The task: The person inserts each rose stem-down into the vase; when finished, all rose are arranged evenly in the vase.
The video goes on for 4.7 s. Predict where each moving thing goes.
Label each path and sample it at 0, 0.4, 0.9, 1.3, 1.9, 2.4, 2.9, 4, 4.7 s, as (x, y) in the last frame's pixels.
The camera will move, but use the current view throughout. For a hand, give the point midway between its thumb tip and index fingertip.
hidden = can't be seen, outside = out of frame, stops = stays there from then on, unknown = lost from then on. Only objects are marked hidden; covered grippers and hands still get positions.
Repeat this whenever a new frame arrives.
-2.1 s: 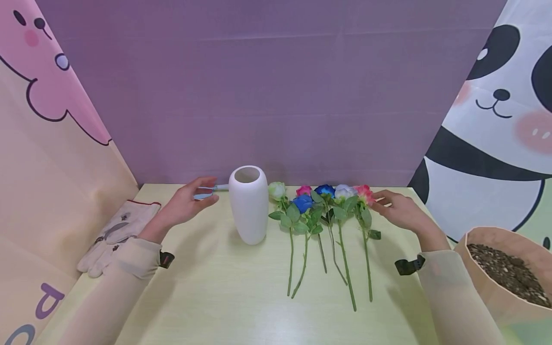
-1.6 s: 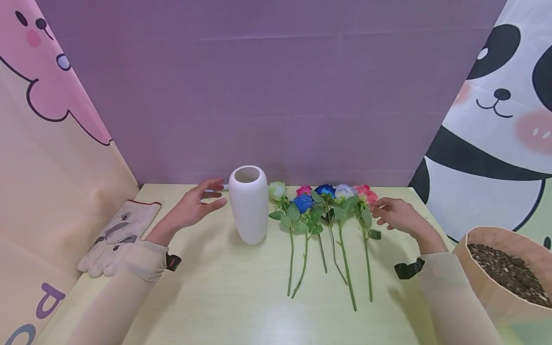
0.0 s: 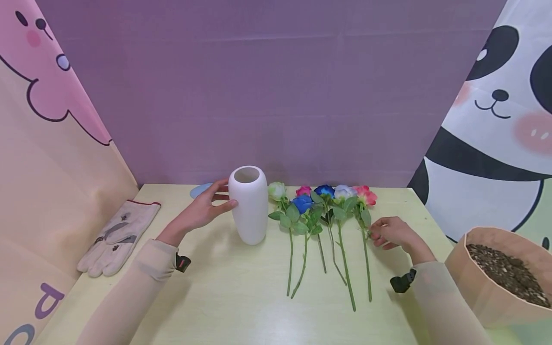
coral pink rose: (362, 217) (362, 217) (362, 217) (363, 215) (363, 214) (362, 213) (362, 214) (369, 196) (372, 181)
right hand: (377, 228) (377, 231) (376, 235) (374, 233) (371, 232) (371, 228) (371, 228) (368, 214) (368, 199)

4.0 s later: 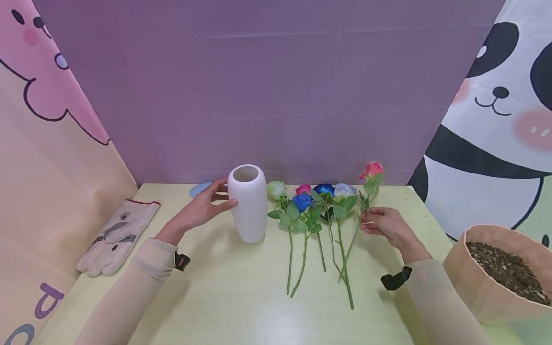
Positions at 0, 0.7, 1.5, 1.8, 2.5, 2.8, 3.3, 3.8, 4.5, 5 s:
coral pink rose: (368, 195) (372, 179) (377, 169) (379, 166) (383, 160) (379, 156) (371, 152) (366, 151) (344, 145) (328, 144)
right hand: (368, 212) (368, 197) (367, 183) (365, 179) (363, 168) (359, 163) (350, 158) (345, 155) (326, 156) (314, 156)

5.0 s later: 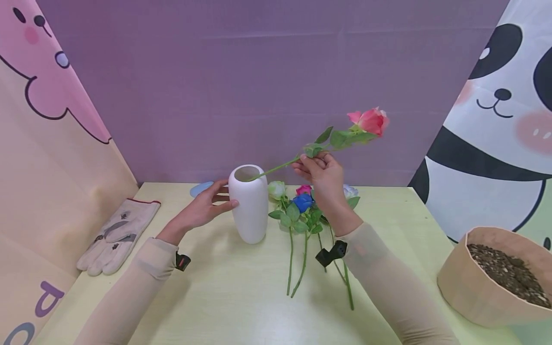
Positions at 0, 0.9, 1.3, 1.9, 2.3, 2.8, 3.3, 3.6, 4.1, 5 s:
coral pink rose: (329, 145) (314, 137) (304, 138) (292, 135) (287, 135) (276, 140) (269, 144) (268, 145) (267, 146) (250, 162)
right hand: (315, 157) (300, 155) (294, 156) (284, 157) (281, 159) (276, 163) (271, 167) (270, 168) (271, 167) (280, 171)

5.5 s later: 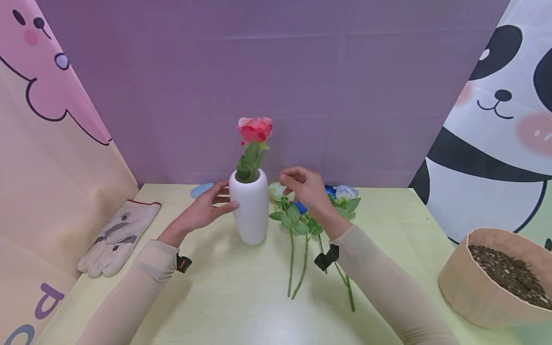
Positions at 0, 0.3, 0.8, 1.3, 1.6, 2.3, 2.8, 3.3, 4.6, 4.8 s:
pale blue-white rose: (344, 206) (344, 206) (344, 206) (344, 206) (344, 206) (344, 206) (344, 206) (344, 206) (346, 232) (346, 231)
right hand: (291, 176) (298, 178) (313, 185) (330, 196) (337, 201) (346, 215) (349, 223) (350, 233) stops

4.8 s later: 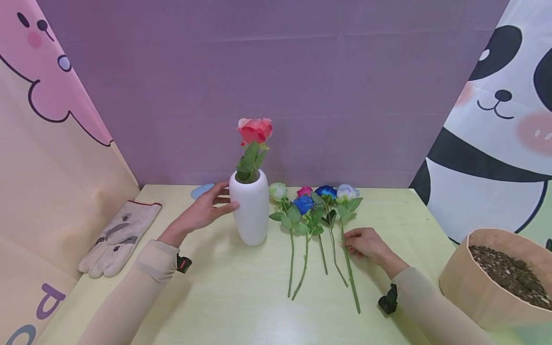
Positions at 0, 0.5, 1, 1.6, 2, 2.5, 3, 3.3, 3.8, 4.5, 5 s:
pale blue-white rose: (342, 230) (347, 226) (348, 223) (350, 219) (350, 215) (351, 210) (351, 200) (350, 195) (349, 188) (347, 177) (348, 167)
right hand: (351, 238) (354, 232) (354, 225) (356, 218) (358, 214) (356, 208) (356, 200) (354, 195) (353, 188) (351, 177) (351, 169)

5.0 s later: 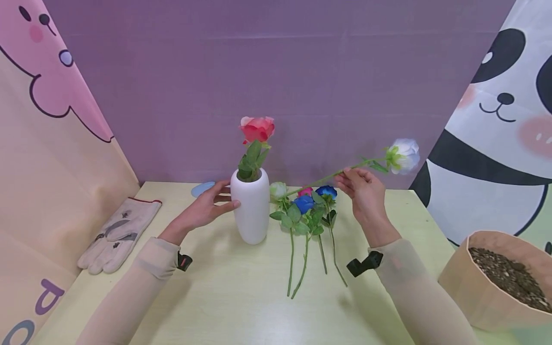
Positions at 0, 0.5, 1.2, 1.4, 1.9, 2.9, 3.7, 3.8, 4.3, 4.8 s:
pale blue-white rose: (351, 168) (351, 161) (350, 155) (347, 154) (338, 148) (318, 146) (307, 141) (305, 140) (296, 139) (293, 138)
right hand: (352, 169) (352, 161) (350, 156) (346, 155) (337, 151) (315, 150) (301, 150) (300, 150) (291, 153) (291, 151)

